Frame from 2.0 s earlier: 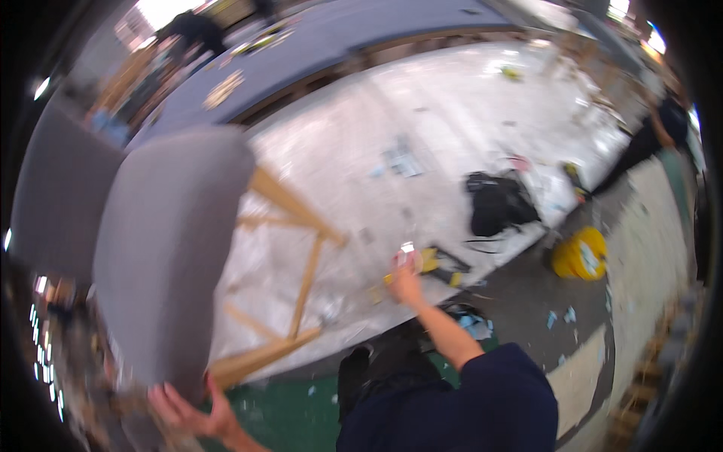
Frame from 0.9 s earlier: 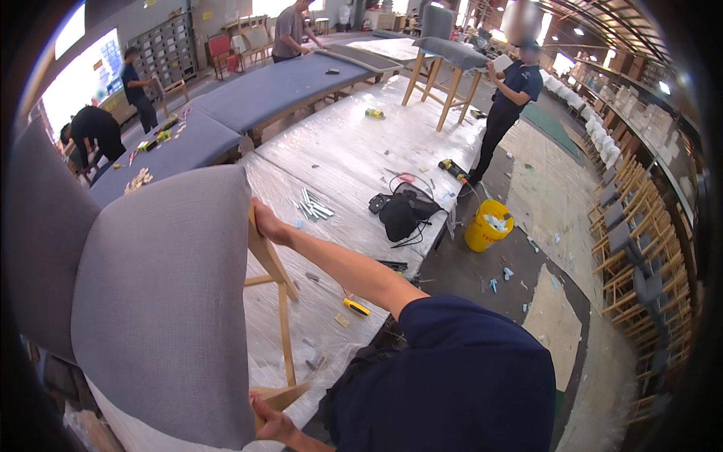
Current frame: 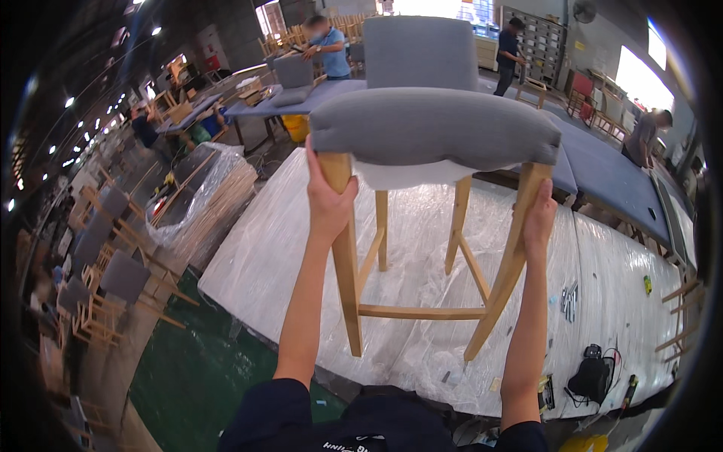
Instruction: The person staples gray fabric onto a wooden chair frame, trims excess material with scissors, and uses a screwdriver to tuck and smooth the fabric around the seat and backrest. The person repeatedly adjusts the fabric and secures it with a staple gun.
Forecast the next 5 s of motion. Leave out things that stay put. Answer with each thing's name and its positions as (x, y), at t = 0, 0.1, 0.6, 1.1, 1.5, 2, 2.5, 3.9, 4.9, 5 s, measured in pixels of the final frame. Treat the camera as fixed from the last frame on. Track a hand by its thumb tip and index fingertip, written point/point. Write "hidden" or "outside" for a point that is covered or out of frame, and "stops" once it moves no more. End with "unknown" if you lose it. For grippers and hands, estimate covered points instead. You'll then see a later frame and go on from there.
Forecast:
gray upholstered wooden chair: (429, 158) (425, 158) (436, 157) (443, 177) (474, 221) (468, 208) (541, 180) (560, 388) (488, 310) (505, 311)
left hand: (349, 178)/(308, 136) (352, 180)/(308, 136) (352, 170)/(309, 141) (322, 147)/(328, 142) (343, 166)/(337, 154) (286, 182)/(281, 164) (271, 94)/(248, 105) (332, 298)/(340, 279) (449, 268)/(422, 247) (472, 284)/(459, 242)
right hand: (547, 179)/(521, 203) (547, 178)/(520, 202) (548, 178)/(522, 201) (537, 200)/(518, 215) (541, 254)/(534, 230) (575, 233)/(558, 235) (670, 247)/(637, 241) (639, 413)/(610, 411) (532, 348)/(522, 359) (498, 389)/(509, 385)

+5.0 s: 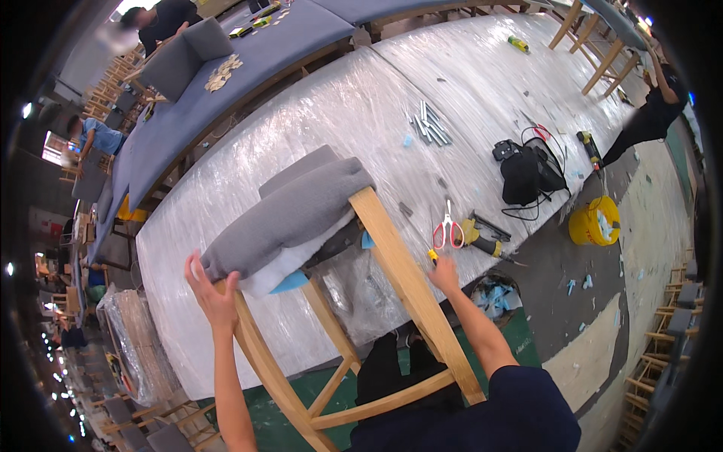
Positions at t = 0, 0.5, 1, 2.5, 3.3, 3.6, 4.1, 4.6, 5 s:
gray upholstered wooden chair: (311, 246) (306, 253) (309, 252) (309, 259) (304, 261) (302, 252) (297, 238) (294, 247) (288, 291)
yellow and blue screwdriver: (430, 252) (446, 254) (446, 224) (460, 236) (432, 234) (432, 226) (444, 231) (435, 216) (345, 356)
left hand: (238, 271)/(197, 251) (311, 235)/(278, 190) (336, 222)/(310, 172) (334, 222)/(316, 172) (339, 210)/(342, 178) (343, 204)/(345, 173) (359, 203)/(357, 176) (335, 196)/(314, 168) (220, 386)/(231, 380)
right hand: (430, 272)/(438, 259) (446, 271)/(448, 266) (467, 259)/(460, 226) (469, 258)/(459, 230) (451, 265)/(450, 239) (452, 250)/(448, 232) (438, 255)/(451, 243) (452, 236)/(430, 265) (363, 377)/(356, 363)

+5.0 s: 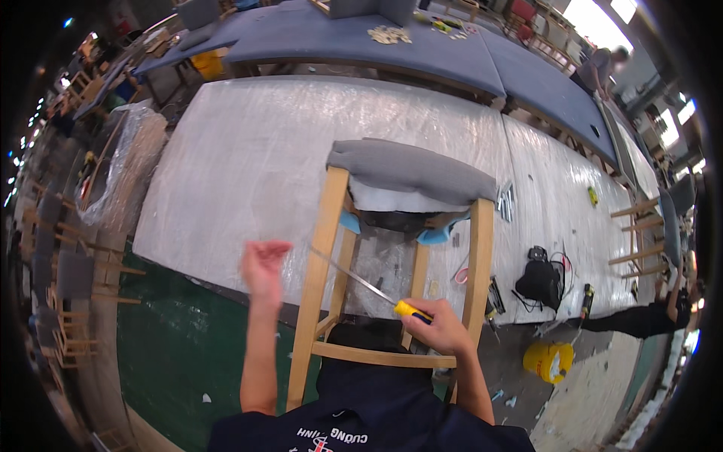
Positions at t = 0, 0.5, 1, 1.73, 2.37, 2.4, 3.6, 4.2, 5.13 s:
yellow and blue screwdriver: (384, 298) (397, 199) (400, 176) (402, 139) (376, 209) (374, 209) (381, 210) (391, 221) (386, 218)
left hand: (248, 243)/(270, 244) (340, 152)/(336, 148) (328, 160)/(338, 154) (357, 186)/(335, 158) (344, 178)/(331, 157) (344, 178)/(331, 157) (337, 146)/(341, 138) (335, 146)/(338, 139) (323, 154)/(327, 148)
right hand: (407, 318)/(404, 306) (416, 225)/(416, 203) (429, 201)/(417, 178) (436, 147)/(416, 130) (386, 243)/(388, 218) (384, 242)/(387, 218) (391, 244)/(394, 221) (392, 243)/(392, 214) (397, 230)/(390, 234)

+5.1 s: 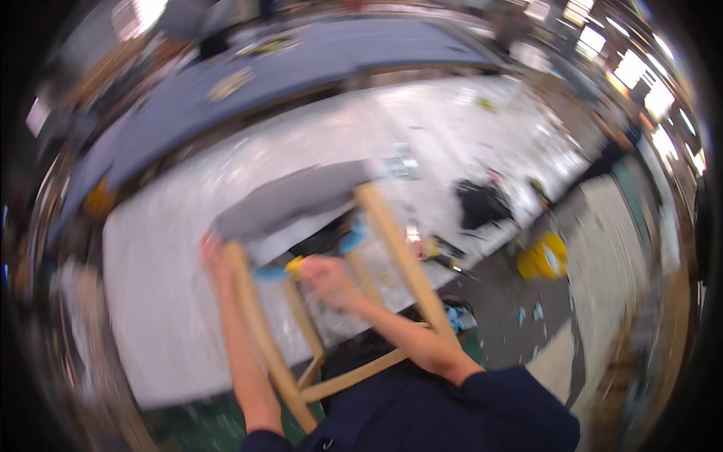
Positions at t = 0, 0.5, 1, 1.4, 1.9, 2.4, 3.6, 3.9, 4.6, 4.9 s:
gray upholstered wooden chair: (311, 232) (318, 230) (311, 228) (310, 227) (310, 227) (310, 227) (310, 227) (310, 227) (323, 226) (323, 223)
yellow and blue screwdriver: (288, 264) (292, 260) (277, 243) (279, 236) (280, 243) (269, 254) (296, 265) (278, 266) (277, 272) (276, 275)
right hand: (303, 269)/(301, 275) (312, 273)/(310, 260) (307, 255)/(296, 241) (302, 245)/(294, 234) (303, 254)/(296, 240) (296, 274)/(280, 251) (310, 280)/(303, 264) (293, 277)/(285, 265) (288, 283)/(284, 275) (290, 282)/(285, 277)

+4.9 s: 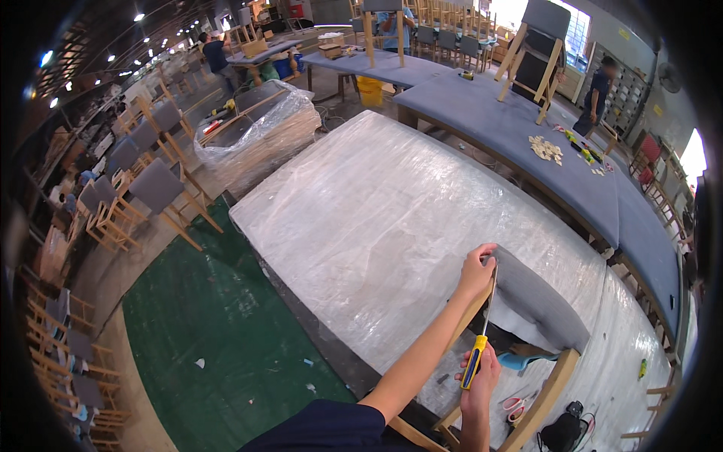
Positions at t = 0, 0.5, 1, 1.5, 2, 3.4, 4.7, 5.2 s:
gray upholstered wooden chair: (520, 330) (510, 329) (512, 330) (512, 332) (512, 333) (517, 329) (505, 327) (505, 327)
yellow and blue screwdriver: (483, 331) (491, 333) (494, 334) (496, 330) (484, 337) (533, 313) (526, 390) (525, 388)
left hand: (492, 259)/(494, 245) (488, 258)/(488, 243) (490, 258)/(492, 244) (490, 258)/(493, 246) (491, 258)/(494, 247) (483, 254)/(489, 241) (529, 312)/(545, 288) (528, 314)/(546, 291)
right hand: (487, 348)/(482, 338) (489, 358)/(495, 344) (491, 360)/(502, 345) (498, 353)/(507, 339) (492, 349)/(475, 348) (545, 337)/(547, 317) (514, 417)/(529, 404) (513, 415)/(528, 402)

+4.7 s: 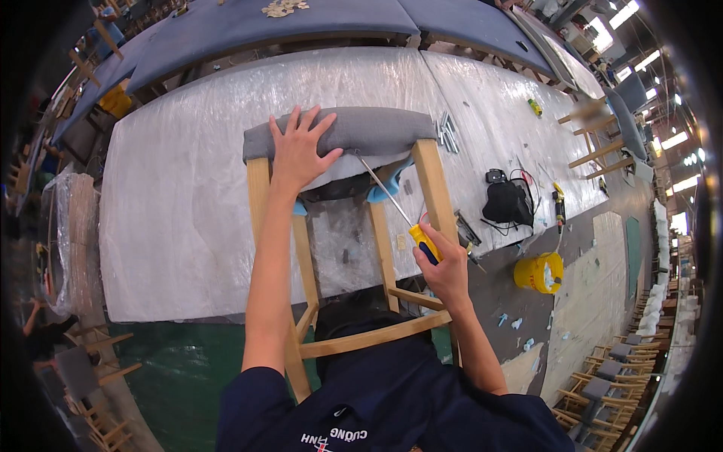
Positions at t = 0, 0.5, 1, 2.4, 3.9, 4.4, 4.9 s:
gray upholstered wooden chair: (342, 175) (341, 172) (329, 175) (360, 173) (319, 179) (337, 179) (349, 220)
yellow and blue screwdriver: (404, 217) (401, 215) (409, 222) (373, 92) (416, 231) stops
yellow and black pneumatic staple gun: (465, 234) (465, 234) (465, 234) (465, 234) (465, 234) (459, 234) (427, 390)
left hand: (336, 148)/(330, 117) (338, 151)/(334, 117) (343, 154)/(335, 121) (336, 158)/(334, 116) (297, 365)/(277, 359) (301, 367)/(290, 362) (320, 372)/(321, 376)
right hand: (420, 250)/(423, 226) (417, 249)/(420, 225) (432, 241)/(430, 218) (387, 81)/(381, 81) (433, 244)/(437, 235) (457, 248)/(459, 236) (423, 395)/(430, 392)

